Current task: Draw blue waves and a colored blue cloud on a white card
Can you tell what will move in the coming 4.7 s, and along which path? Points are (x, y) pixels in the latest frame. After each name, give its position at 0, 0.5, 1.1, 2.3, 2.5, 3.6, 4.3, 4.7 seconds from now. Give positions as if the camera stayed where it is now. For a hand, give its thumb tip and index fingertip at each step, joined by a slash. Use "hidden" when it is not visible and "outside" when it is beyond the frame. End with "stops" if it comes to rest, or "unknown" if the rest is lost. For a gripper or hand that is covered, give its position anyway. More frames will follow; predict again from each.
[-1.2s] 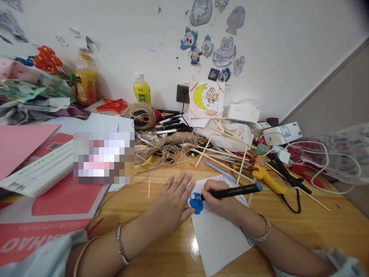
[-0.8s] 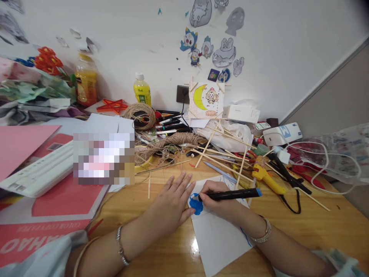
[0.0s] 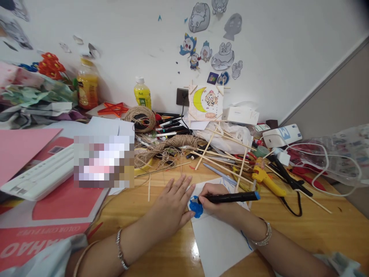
white card with blue drawing: (220, 232) (214, 217) (184, 213) (186, 215) (188, 216) (180, 212) stops
black marker with blue end: (229, 198) (237, 197) (217, 206) (210, 205) (210, 205) (235, 183) (234, 190) (233, 187)
left hand: (194, 212)/(195, 188) (183, 197)/(191, 175) (172, 178)/(173, 171) (167, 163)/(162, 174) (177, 177)/(165, 191) (218, 232)/(209, 232) (213, 229)/(207, 235) (209, 228)/(205, 235)
right hand: (201, 197)/(203, 203) (213, 178)/(208, 172) (207, 187)/(197, 177) (202, 191)/(195, 184) (200, 191)/(194, 182) (207, 186)/(213, 195) (206, 188)/(209, 197) (206, 188)/(209, 197)

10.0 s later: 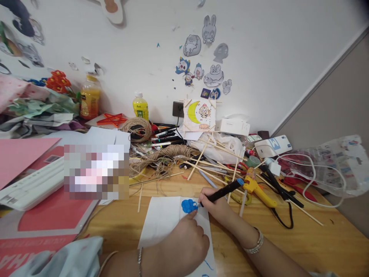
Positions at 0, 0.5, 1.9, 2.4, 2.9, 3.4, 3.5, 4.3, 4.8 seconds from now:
white card with blue drawing: (170, 224) (170, 224) (170, 224) (170, 224) (170, 224) (170, 224) (176, 227) (185, 193) (197, 189)
black marker with blue end: (221, 192) (221, 193) (223, 196) (222, 194) (223, 196) (229, 207) (230, 207) (237, 196) (240, 194)
left hand: (201, 242)/(195, 249) (201, 241)/(195, 249) (199, 241)/(195, 248) (201, 240)/(195, 248) (199, 239)/(195, 248) (191, 196)/(181, 205) (181, 187)/(171, 195) (162, 168)/(158, 178) (173, 171)/(174, 166)
right hand: (200, 196)/(203, 205) (200, 195)/(203, 205) (198, 196)/(204, 205) (198, 196)/(204, 205) (199, 196)/(204, 204) (211, 183)/(210, 177) (212, 181)/(212, 174) (225, 172)/(223, 165) (217, 176)/(219, 168)

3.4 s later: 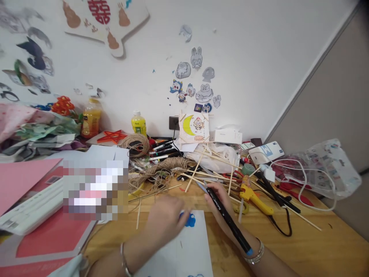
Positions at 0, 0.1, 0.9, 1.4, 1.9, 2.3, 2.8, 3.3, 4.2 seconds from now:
white card with blue drawing: (182, 248) (177, 244) (184, 209) (196, 204) (207, 235) (204, 243) (199, 255) (202, 247) (202, 247)
black marker with blue end: (226, 218) (227, 218) (233, 206) (236, 204) (236, 205) (218, 218) (217, 227) (217, 226) (226, 224)
left hand: (189, 209)/(180, 219) (179, 200)/(170, 209) (160, 183)/(157, 192) (171, 185)/(171, 179) (180, 216)/(186, 204) unknown
right hand: (207, 194)/(207, 188) (208, 192)/(208, 185) (220, 182)/(219, 175) (213, 187)/(215, 179) (214, 187)/(211, 179) (192, 222)/(194, 228) (189, 227)/(189, 234) (189, 228)/(189, 234) (198, 211)/(195, 206)

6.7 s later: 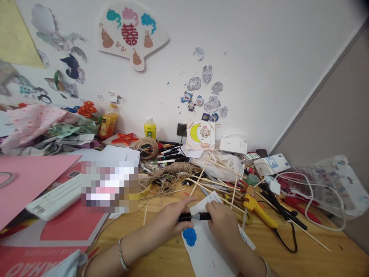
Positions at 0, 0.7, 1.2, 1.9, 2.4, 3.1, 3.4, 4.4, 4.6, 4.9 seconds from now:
black marker with blue end: (204, 216) (202, 230) (198, 227) (216, 217) (224, 222) (233, 206) (221, 214) (231, 205) (224, 213) (218, 221)
black marker cap: (184, 218) hidden hidden hidden hidden (178, 206) (178, 204) (180, 212) stops
left hand: (191, 225)/(197, 200) (198, 237)/(209, 214) (198, 233)/(186, 230) (201, 234)/(195, 214) (198, 235)/(191, 243) (182, 216)/(183, 212) (179, 221)/(180, 212) (180, 226)/(183, 218) (182, 226)/(182, 217) (184, 228)/(183, 218)
right hand: (215, 214)/(208, 217) (205, 224)/(201, 228) (204, 228)/(199, 229) (207, 213)/(201, 210) (216, 210)/(219, 221) (230, 199)/(219, 200) (213, 210)/(206, 209) (218, 201)/(213, 206) (208, 212)/(205, 209) (201, 227)/(197, 228)

